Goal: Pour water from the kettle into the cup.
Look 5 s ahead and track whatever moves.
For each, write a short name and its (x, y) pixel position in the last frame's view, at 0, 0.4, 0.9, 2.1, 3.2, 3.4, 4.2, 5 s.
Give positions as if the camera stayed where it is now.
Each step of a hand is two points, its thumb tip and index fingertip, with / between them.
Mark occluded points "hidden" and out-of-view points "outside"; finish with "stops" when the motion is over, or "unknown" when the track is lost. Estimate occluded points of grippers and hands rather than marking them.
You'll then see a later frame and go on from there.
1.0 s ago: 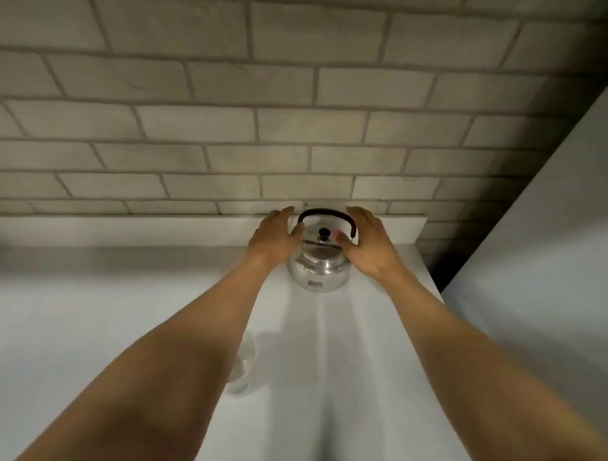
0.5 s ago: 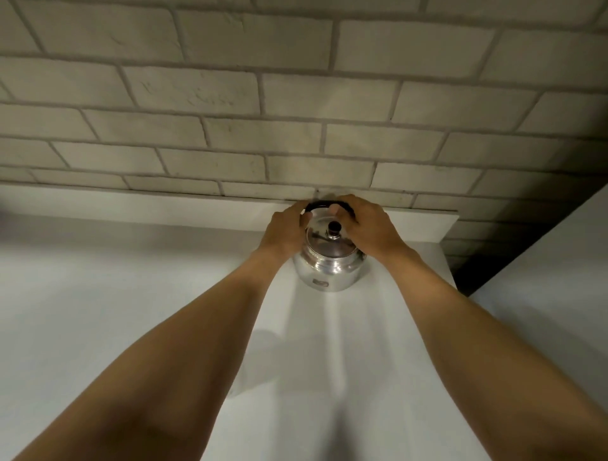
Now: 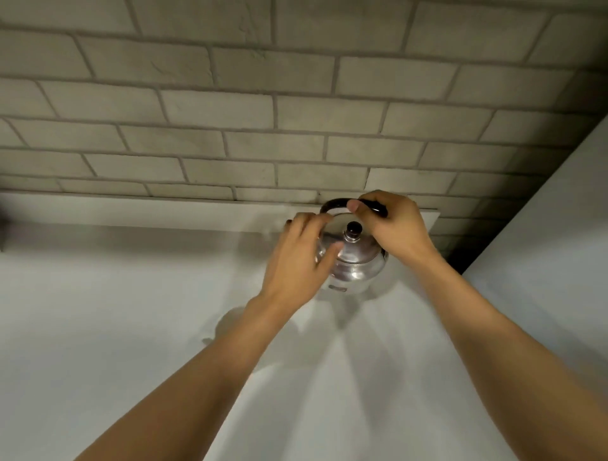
silver kettle with black handle: (351, 252) (355, 322) (350, 356) (345, 328) (356, 329) (358, 329) (355, 320) (355, 322)
left hand: (337, 245)/(330, 218) (352, 347)/(338, 288) (349, 374)/(329, 317) (336, 336)/(308, 290) (344, 332)/(318, 284) (344, 330)/(319, 284) (340, 319)/(316, 276) (338, 320)/(313, 278)
right hand: (353, 201)/(353, 209) (350, 253)/(354, 258) (320, 291)/(328, 291) (244, 284)/(267, 267) (240, 287)/(261, 273) (237, 287)/(261, 271) (229, 284)/(257, 267) (229, 286)/(257, 269)

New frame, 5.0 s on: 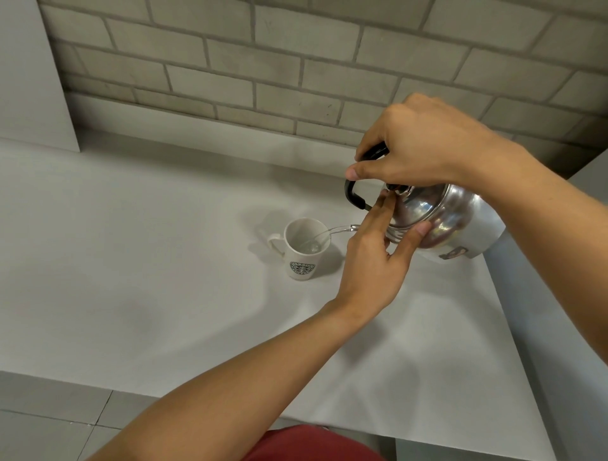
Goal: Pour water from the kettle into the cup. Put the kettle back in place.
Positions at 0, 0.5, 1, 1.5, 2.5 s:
silver kettle with black handle: (439, 213) (419, 229) (418, 252) (436, 263) (383, 186)
left hand: (418, 216)/(398, 184) (412, 237)/(391, 200) (399, 256)/(389, 235) (404, 222)/(405, 213) (363, 155)/(367, 154)
right hand: (340, 169)/(355, 165) (359, 172)/(368, 169) (423, 193)/(424, 189) (454, 214)/(456, 207) (414, 167)/(406, 163)

